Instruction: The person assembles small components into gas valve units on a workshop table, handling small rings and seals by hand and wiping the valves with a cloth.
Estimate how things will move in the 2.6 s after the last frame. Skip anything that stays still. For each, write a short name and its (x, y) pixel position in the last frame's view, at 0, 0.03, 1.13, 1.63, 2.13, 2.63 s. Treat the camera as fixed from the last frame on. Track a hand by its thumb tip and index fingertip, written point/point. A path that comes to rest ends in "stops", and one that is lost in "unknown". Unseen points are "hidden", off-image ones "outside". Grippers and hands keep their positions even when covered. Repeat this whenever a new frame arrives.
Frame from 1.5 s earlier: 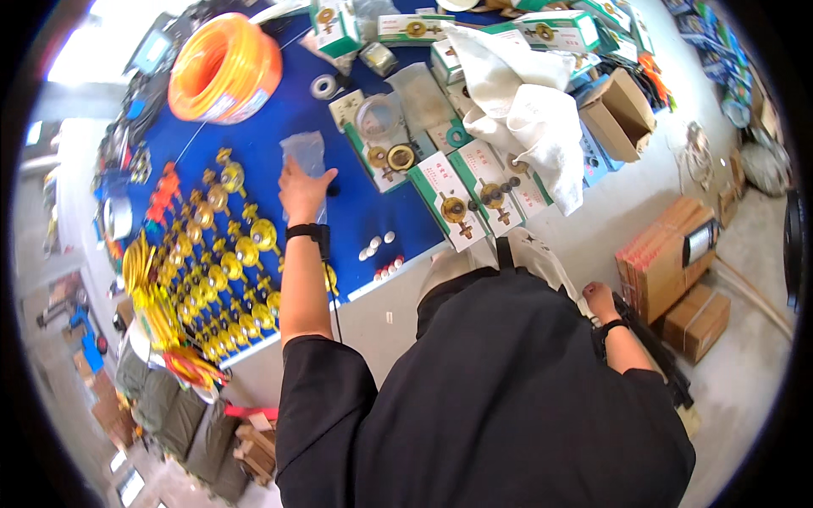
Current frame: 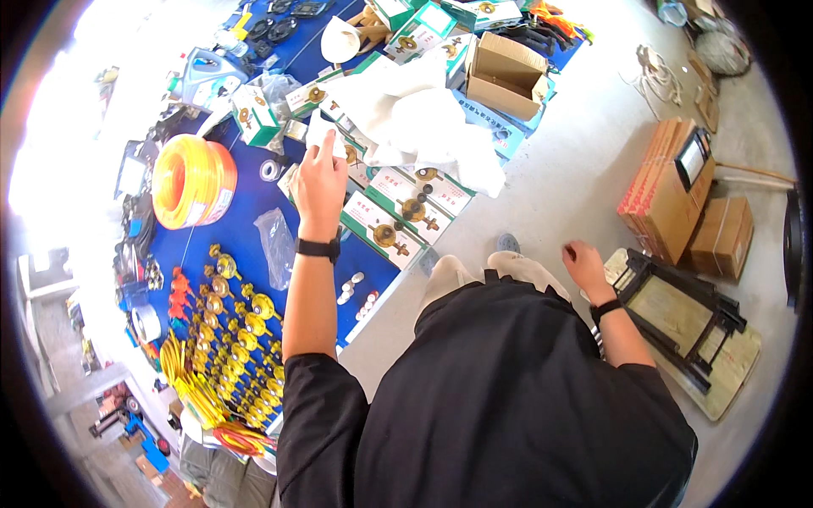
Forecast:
translucent whitish plastic bag: (323, 132) (321, 131) (488, 238) (499, 285) (494, 281) (468, 285)
left hand: (335, 158)/(334, 134) (335, 159)/(333, 130) (543, 285)/(519, 205) (544, 274)/(518, 226) (520, 295)/(538, 238) (478, 328)/(463, 259)
right hand: (566, 252)/(566, 249) (561, 239)/(560, 235) (539, 225)/(532, 236) (579, 246)/(562, 205) (543, 285)/(530, 282) (524, 278)/(492, 289)

